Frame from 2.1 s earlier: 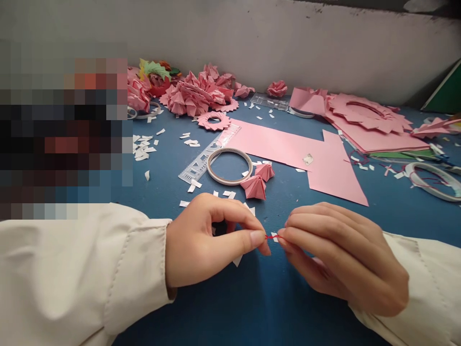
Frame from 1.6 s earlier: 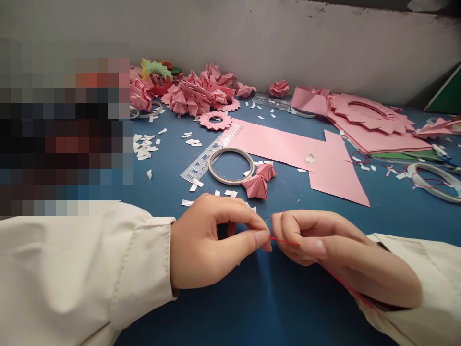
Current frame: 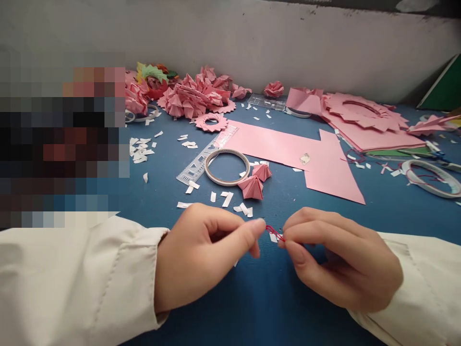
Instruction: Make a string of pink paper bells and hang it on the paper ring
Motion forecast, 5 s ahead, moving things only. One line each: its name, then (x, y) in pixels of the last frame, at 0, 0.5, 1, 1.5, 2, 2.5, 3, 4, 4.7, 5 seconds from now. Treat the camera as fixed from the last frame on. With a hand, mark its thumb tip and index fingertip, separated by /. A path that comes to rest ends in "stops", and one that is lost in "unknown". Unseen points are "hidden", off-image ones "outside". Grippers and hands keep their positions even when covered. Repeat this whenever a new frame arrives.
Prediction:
thin red string: (274, 233) (277, 244) (273, 244) (279, 235) (267, 241) (268, 238) (267, 233) (265, 233) stops
left hand: (263, 221)/(251, 263) (272, 239)/(285, 240) (271, 231)/(273, 236) (263, 234)/(259, 234) (266, 240)/(261, 244) (268, 238)/(266, 242) (268, 229)/(265, 233) (259, 237)/(257, 239) (260, 226)/(262, 229) (260, 230)/(266, 233)
right hand: (289, 239)/(288, 255) (287, 257)/(276, 265) (285, 264)/(275, 270) (316, 246)/(323, 266) (277, 253)/(270, 243) (278, 236)/(273, 246) (279, 235)/(275, 244) (284, 238)/(282, 251) (284, 240)/(275, 253) (275, 226)/(260, 217)

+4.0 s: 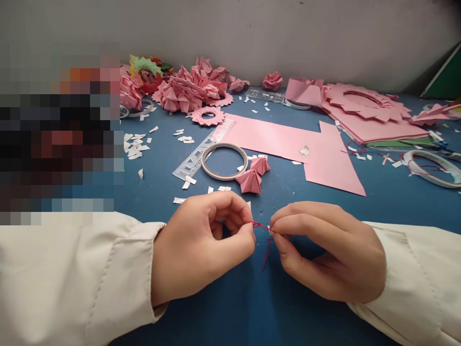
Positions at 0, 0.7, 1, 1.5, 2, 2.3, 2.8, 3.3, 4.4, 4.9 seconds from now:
thin red string: (262, 227) (263, 226) (263, 223) (266, 227) (267, 225) (272, 226) (269, 231) (262, 224) (270, 238) (268, 228)
left hand: (256, 231)/(254, 233) (257, 220)/(259, 223) (257, 224)/(263, 227) (267, 225)/(262, 211) (273, 235)/(269, 262) (272, 221)/(277, 257) (262, 232)/(264, 258) (265, 228)/(261, 257) (263, 237)/(260, 254) (262, 228)/(263, 244)
right hand: (282, 232)/(279, 245) (281, 234)/(273, 247) (273, 219)/(257, 211) (275, 220)/(271, 226) (277, 224)/(272, 229) (281, 225)/(274, 230) (282, 228)/(279, 239) (276, 239)/(267, 232) (277, 240)/(279, 247) (270, 233)/(272, 237)

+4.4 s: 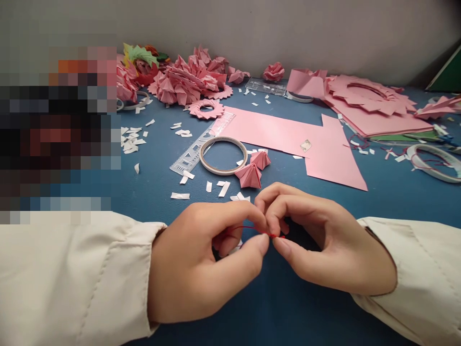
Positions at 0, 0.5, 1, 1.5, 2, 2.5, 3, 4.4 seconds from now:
thin red string: (269, 234) (268, 223) (270, 223) (269, 226) (269, 227) (265, 218) (265, 221) (264, 224)
left hand: (262, 233)/(259, 250) (262, 223)/(262, 240) (258, 229)/(262, 243) (254, 226)/(263, 232) (252, 226)/(262, 236) (252, 220)/(256, 234) (253, 225)/(258, 239) (257, 230)/(265, 243)
right hand: (277, 235)/(279, 242) (269, 228)/(271, 232) (269, 227)/(274, 234) (271, 229)/(275, 235) (272, 228)/(275, 234) (274, 228)/(272, 229) (273, 226)/(270, 230) (271, 229)/(264, 231)

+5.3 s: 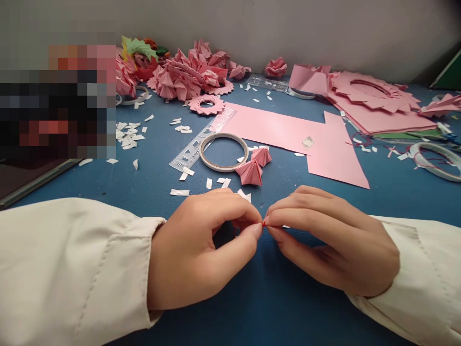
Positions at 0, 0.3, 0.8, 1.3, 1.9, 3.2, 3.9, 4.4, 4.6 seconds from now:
left hand: (254, 224)/(262, 237) (256, 224)/(261, 248) (256, 223)/(261, 247) (256, 223)/(253, 249) (250, 219)/(246, 246) (252, 217)/(247, 245) (246, 216)/(241, 242) (243, 218)/(237, 241) (243, 218)/(236, 242)
right hand: (274, 225)/(269, 227) (272, 224)/(263, 222) (275, 227)/(263, 224) (273, 226)/(270, 230) (272, 231)/(270, 236) (271, 221)/(262, 221) (275, 221)/(272, 226) (276, 220)/(282, 231) (276, 219)/(281, 231)

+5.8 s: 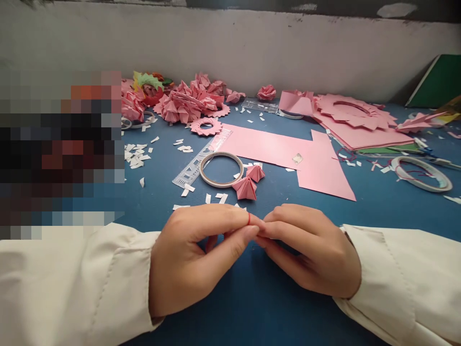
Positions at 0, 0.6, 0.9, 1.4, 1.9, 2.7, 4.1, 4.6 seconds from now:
thin red string: (249, 219) (261, 251) (264, 254) (263, 257) (264, 263) (265, 244) (263, 240) (260, 237)
left hand: (251, 231)/(266, 232) (246, 254)/(260, 275) (240, 262)/(267, 286) (253, 257)/(264, 284) (252, 259)/(262, 294) (245, 229)/(260, 246) (251, 241)/(258, 251) (239, 236)/(245, 249)
right hand: (263, 236)/(259, 241) (272, 255)/(265, 258) (276, 258)/(270, 263) (275, 254)/(263, 255) (268, 274)/(264, 273) (275, 242)/(272, 254) (268, 241)/(267, 249) (268, 240)/(274, 247)

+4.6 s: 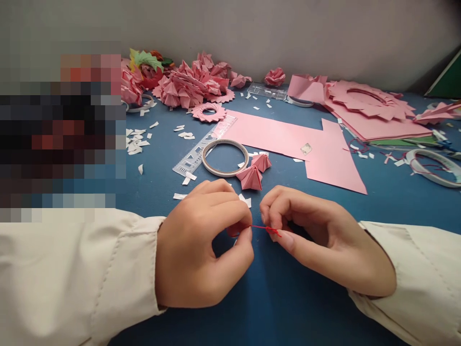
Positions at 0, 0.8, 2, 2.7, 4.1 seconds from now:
thin red string: (267, 229) (263, 220) (266, 228) stops
left hand: (244, 227)/(251, 241) (257, 226)/(261, 241) (259, 234)/(261, 250) (257, 233)/(262, 249) (247, 234)/(249, 253)
right hand: (276, 232)/(282, 239) (283, 225)/(278, 227) (275, 230)/(270, 231) (278, 229)/(272, 234) (275, 226)/(269, 230)

